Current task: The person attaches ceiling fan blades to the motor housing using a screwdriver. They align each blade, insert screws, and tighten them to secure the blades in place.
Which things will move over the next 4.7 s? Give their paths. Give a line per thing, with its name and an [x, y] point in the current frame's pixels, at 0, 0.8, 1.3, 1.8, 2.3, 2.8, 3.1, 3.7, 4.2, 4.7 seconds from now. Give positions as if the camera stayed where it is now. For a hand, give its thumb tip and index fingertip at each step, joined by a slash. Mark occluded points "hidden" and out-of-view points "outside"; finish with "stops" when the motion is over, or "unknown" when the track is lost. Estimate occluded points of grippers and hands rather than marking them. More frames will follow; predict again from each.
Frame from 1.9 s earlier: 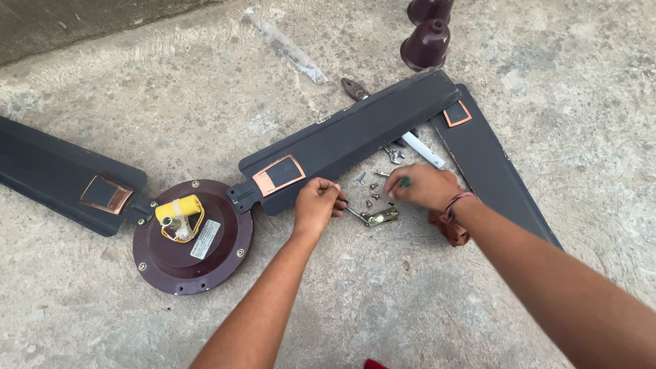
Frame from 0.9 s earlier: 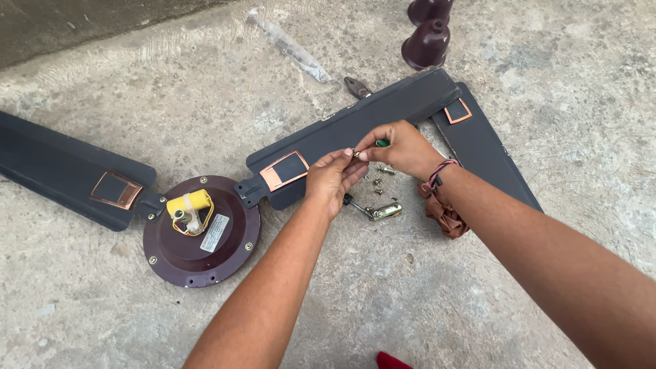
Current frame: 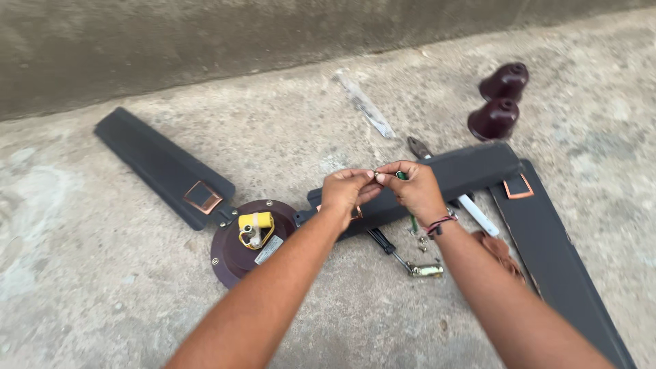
green screwdriver: [408, 201] [360, 178] [350, 189] [342, 206] [328, 191] [321, 190] [321, 191] [319, 189] [331, 202] [336, 202]
dark grey fan blade with copper trim: [430, 184] [430, 184] [423, 183] [435, 188] [434, 180] [431, 174] [434, 177] [437, 178] [419, 175] [414, 172]
small metal screw: [375, 175] [345, 181] [348, 203] [333, 201] [324, 203] [317, 207] [318, 208] [318, 208] [321, 200] [333, 192]
left hand: [369, 173]/[371, 174] [345, 180]/[342, 182] [367, 203]/[370, 195] [376, 197]/[381, 192] [372, 192]/[376, 187] [369, 188]/[375, 189] [370, 189]/[375, 188] [371, 192]/[378, 186] [350, 193]/[358, 195] [345, 193]/[356, 194]
right hand: [379, 178]/[378, 175] [348, 182]/[348, 176] [350, 204]/[351, 201] [336, 200]/[336, 200] [326, 206]/[328, 203] [321, 207]/[320, 204] [321, 209]/[323, 206] [320, 208]/[321, 205] [322, 199]/[321, 201] [334, 192]/[333, 193]

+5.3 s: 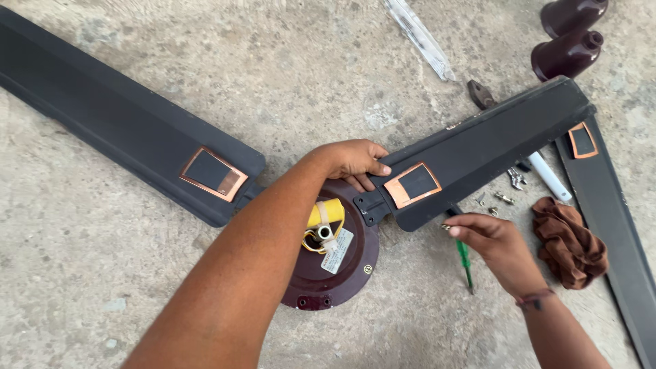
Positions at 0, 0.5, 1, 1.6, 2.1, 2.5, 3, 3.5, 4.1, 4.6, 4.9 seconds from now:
green screwdriver: [464, 261] [464, 261] [464, 261] [464, 261] [464, 261] [464, 261] [464, 261] [464, 261] [464, 261] [464, 261] [443, 291]
small metal screw: [446, 227] [398, 193] [370, 187] [371, 185] [367, 189] [358, 198] stops
left hand: [388, 171]/[393, 167] [387, 169]/[391, 165] [387, 167]/[390, 167] [386, 169]/[392, 168] [385, 170]/[392, 168] [384, 172]/[392, 172] [376, 177]/[386, 173] [386, 169]/[391, 164] stops
right hand: [454, 231]/[447, 224] [406, 198]/[399, 191] [376, 189]/[372, 187] [377, 186]/[374, 184] [371, 191]/[369, 189] [364, 200]/[359, 193] [363, 199]/[362, 193] [479, 176]/[523, 167] [454, 197]/[483, 182] [439, 249]/[449, 241] [431, 252]/[428, 243]

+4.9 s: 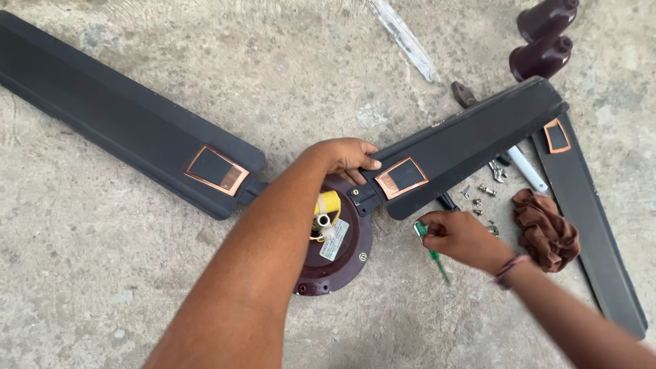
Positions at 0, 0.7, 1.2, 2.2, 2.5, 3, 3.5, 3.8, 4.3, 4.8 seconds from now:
green screwdriver: [432, 250] [387, 163] [386, 165] [366, 169] [374, 166] [373, 170] [374, 177] [370, 169] [377, 169] [371, 170]
dark grey fan blade with copper trim: [464, 147] [474, 140] stops
left hand: [378, 165]/[382, 161] [378, 169]/[382, 164] [370, 166]/[368, 170] [362, 162]/[367, 171] [361, 169]/[360, 173] [365, 166]/[367, 169] [362, 169]/[365, 167] [357, 171]/[361, 167] [358, 172]/[358, 168] [357, 161]/[364, 164]
right hand: [425, 242]/[422, 234] [391, 158]/[381, 141] [387, 163]/[381, 150] [364, 171]/[344, 155] [361, 171]/[371, 155] [367, 170]/[351, 155] [369, 184]/[345, 168] [359, 179]/[363, 155] [365, 174]/[361, 160] [368, 171]/[351, 164]

